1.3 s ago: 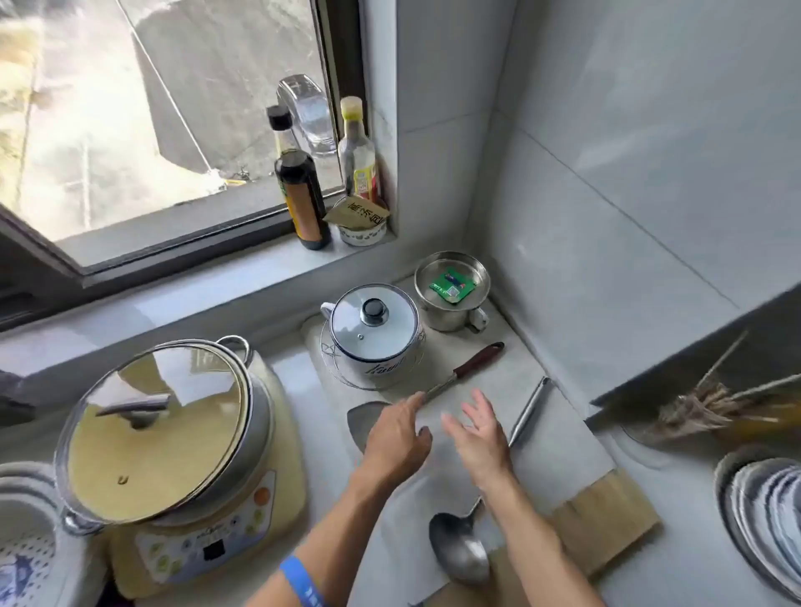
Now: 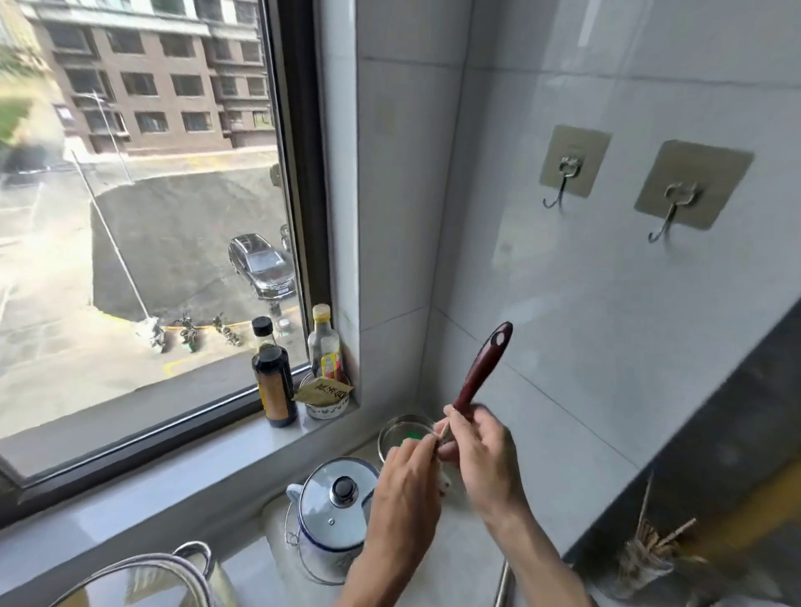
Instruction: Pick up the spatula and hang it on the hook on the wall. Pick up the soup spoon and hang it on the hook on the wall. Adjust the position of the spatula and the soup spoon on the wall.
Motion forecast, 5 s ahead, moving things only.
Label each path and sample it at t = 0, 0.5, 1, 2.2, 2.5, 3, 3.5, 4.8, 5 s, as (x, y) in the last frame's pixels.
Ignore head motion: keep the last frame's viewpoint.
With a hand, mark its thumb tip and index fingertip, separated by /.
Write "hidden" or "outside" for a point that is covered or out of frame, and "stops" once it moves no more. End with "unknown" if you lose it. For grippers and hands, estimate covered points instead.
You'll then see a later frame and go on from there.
spatula with dark red handle: (446, 428) (495, 310) (499, 316) (509, 298) stops
steel soup ladle: hidden hidden hidden outside outside (514, 473) (578, 379) (595, 357) (599, 346)
left hand: (435, 459)/(446, 439) (492, 332)/(500, 319) (498, 332)/(508, 323) outside outside (497, 525)/(498, 524) (554, 433)/(556, 428) (583, 413)/(577, 407) (523, 418)/(527, 395)
right hand: (453, 405)/(443, 421) (504, 271)/(502, 288) (510, 273)/(510, 289) outside outside (512, 451)/(507, 475) (585, 349)/(577, 377) (584, 397)/(583, 393) (538, 376)/(531, 373)

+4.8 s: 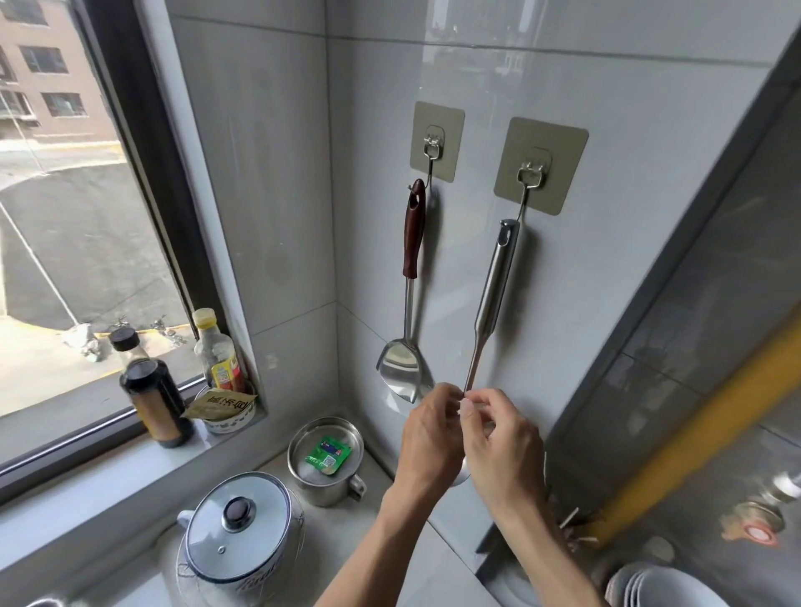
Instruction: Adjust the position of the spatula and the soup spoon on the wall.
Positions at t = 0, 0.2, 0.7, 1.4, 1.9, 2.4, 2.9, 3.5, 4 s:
left hand: (468, 415)/(461, 409) (410, 425)/(414, 400) (376, 423)/(390, 366) (380, 424)/(388, 364) (397, 469)/(401, 402) (421, 516)/(430, 444) (402, 455)/(400, 393) (404, 412)/(400, 348) (405, 412)/(399, 348)
right hand: (459, 401)/(460, 397) (407, 384)/(402, 381) (392, 296)/(392, 303) (396, 311)/(396, 317) (422, 378)/(431, 386) (451, 381)/(454, 389) (404, 340)/(404, 333) (401, 342)/(396, 315) (401, 345)/(396, 319)

